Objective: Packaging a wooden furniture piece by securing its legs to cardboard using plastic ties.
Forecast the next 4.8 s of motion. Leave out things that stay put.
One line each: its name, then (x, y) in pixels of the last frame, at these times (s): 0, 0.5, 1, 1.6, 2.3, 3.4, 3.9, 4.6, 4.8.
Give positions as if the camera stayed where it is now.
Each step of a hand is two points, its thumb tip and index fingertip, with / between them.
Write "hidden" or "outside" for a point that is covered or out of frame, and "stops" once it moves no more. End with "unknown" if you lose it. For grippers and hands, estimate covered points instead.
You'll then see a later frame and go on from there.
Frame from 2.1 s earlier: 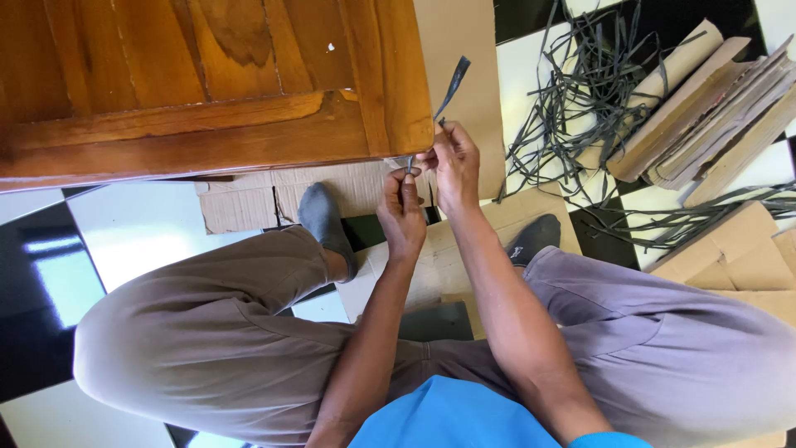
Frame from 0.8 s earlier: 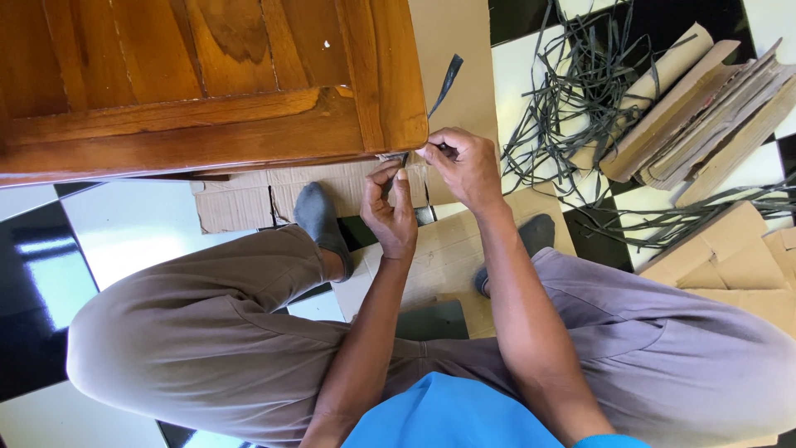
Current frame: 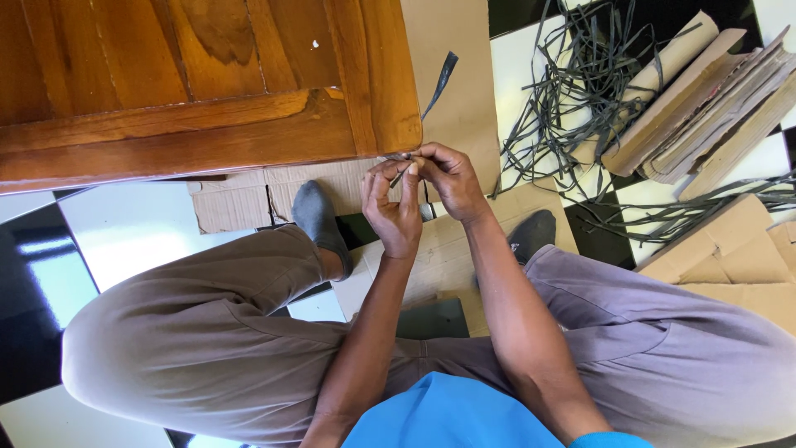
black plastic tie: (405, 163) (415, 155) (417, 157) (419, 160) (418, 158) (412, 152) (408, 152) (413, 147) (412, 146)
left hand: (415, 164)/(412, 165) (402, 164)/(404, 157) (407, 162)/(406, 157) (405, 159)/(405, 163) (404, 160)/(409, 163) (408, 160)/(405, 157) (417, 167)/(413, 157) (405, 150)/(404, 151) (407, 151)/(405, 150)

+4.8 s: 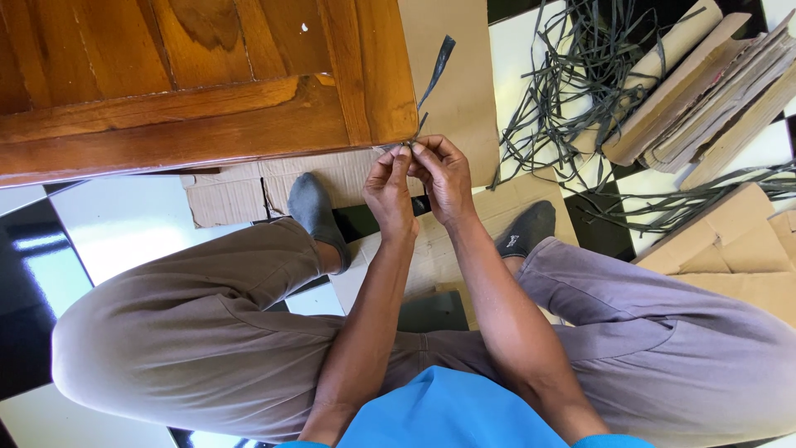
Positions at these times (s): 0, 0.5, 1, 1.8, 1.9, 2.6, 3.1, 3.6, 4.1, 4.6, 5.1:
right hand: (412, 146)/(413, 144) (411, 148)/(411, 142) (409, 145)/(409, 143) (416, 143)/(409, 149) (417, 143)/(409, 149) (414, 144)/(412, 149) (413, 151)/(413, 144) (426, 138)/(428, 137) (424, 136)/(425, 135) (425, 155)/(425, 154) (414, 152)/(414, 151)

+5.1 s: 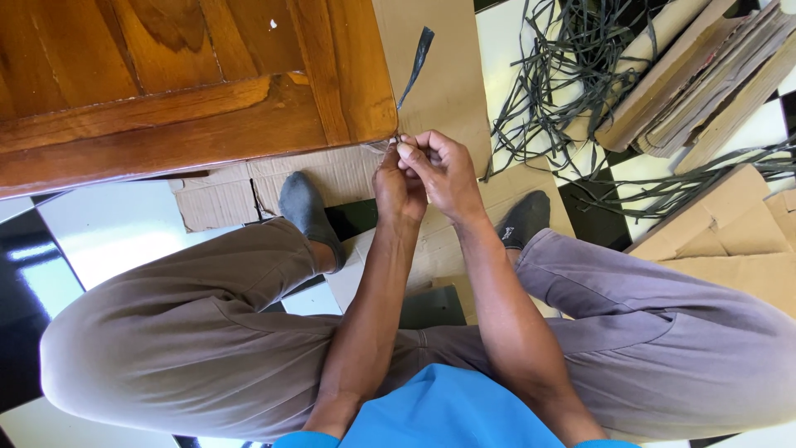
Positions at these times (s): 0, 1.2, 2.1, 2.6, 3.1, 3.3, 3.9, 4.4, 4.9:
black plastic tie: (398, 141) (399, 144) (393, 149) (393, 146) (386, 149) (385, 147) (387, 148) (391, 147) (372, 151)
left hand: (395, 136)/(403, 144) (394, 144)/(401, 135) (380, 150)/(390, 142) (389, 147)/(394, 160) (392, 150)/(402, 143) (389, 143)/(399, 139) (391, 149)/(398, 148) (395, 149)/(396, 148) (394, 145)/(393, 153)
right hand: (401, 151)/(401, 150) (402, 162)/(399, 161) (402, 174)/(399, 174) (389, 166)/(388, 169) (382, 169)/(384, 178) (381, 172)/(383, 181) (384, 172)/(387, 176) (415, 165)/(408, 142) (389, 162)/(380, 143)

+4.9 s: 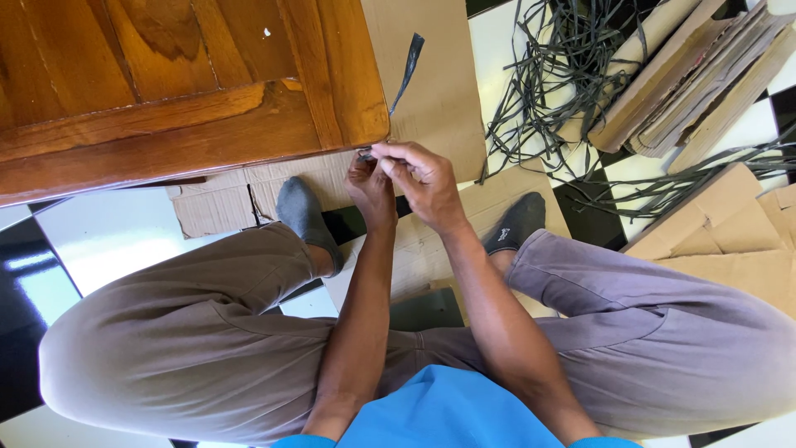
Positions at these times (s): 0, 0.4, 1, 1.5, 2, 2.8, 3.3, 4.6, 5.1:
black plastic tie: (368, 153) (385, 149) stops
black plastic tie: (484, 169) (484, 169) (486, 162) (487, 159) (461, 119) (431, 145) (429, 133) (409, 116) (403, 133)
left hand: (389, 147)/(389, 155) (385, 145)/(387, 160) (422, 165)/(420, 170) (433, 188)/(429, 188) (428, 175)/(429, 173) (415, 172)/(420, 170) (421, 178)/(426, 180) (342, 142)/(346, 155) (378, 157)/(375, 163)
right hand: (385, 164)/(376, 145) (414, 151)/(404, 131) (473, 166)/(473, 157) (491, 162)/(488, 158) (457, 164)/(451, 159) (437, 186)/(434, 178) (430, 147)/(427, 147) (412, 122)/(411, 115) (413, 144)/(414, 141)

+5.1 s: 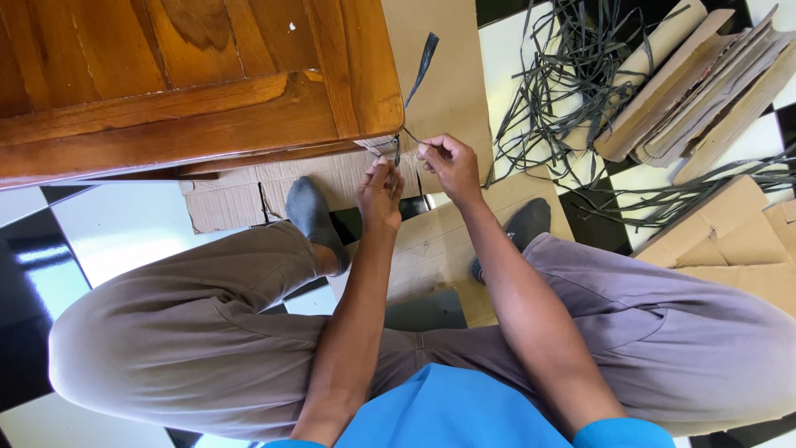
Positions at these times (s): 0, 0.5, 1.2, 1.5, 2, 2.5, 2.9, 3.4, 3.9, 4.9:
black plastic tie: (412, 137) (403, 162) stops
left hand: (385, 160)/(382, 166) (395, 155)/(393, 160) (399, 157)/(397, 158) (406, 165)/(399, 157) (409, 166)/(408, 169) (403, 179)/(405, 180) (408, 181)/(412, 182) (401, 176)/(404, 177) (389, 161)/(387, 160) (399, 168)/(397, 169)
right hand: (421, 148)/(422, 145) (407, 172)/(407, 173) (412, 172)/(413, 157) (419, 173)/(413, 164) (421, 167)/(417, 159) (409, 164)/(405, 162) (409, 164)/(403, 164) (405, 166)/(404, 167) (405, 159)/(406, 162) (410, 162)/(406, 160)

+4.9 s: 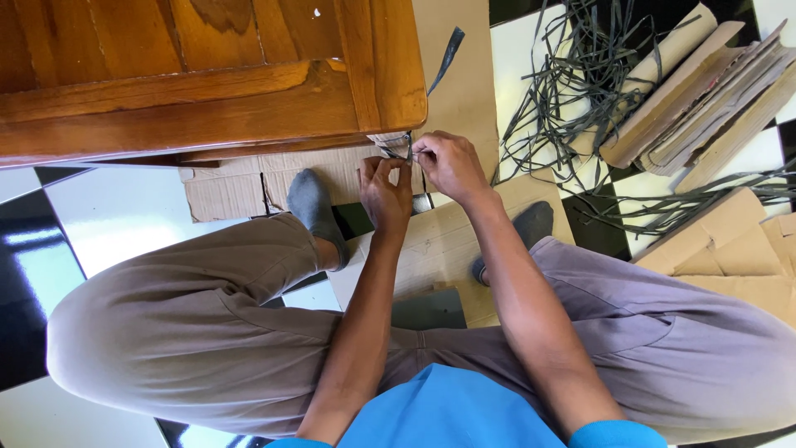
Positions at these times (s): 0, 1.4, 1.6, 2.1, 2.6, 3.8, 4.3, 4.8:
left hand: (407, 164)/(405, 165) (407, 163)/(412, 178) (407, 166)/(410, 180) (407, 168)/(407, 184) (403, 162)/(408, 174) (403, 155)/(412, 157) stops
right hand: (419, 158)/(416, 156) (419, 124)/(421, 129) (424, 129)/(424, 132) (431, 121)/(427, 127) (419, 134)/(420, 116) (411, 153)/(407, 144) (413, 152)/(411, 155) (416, 152)/(415, 158)

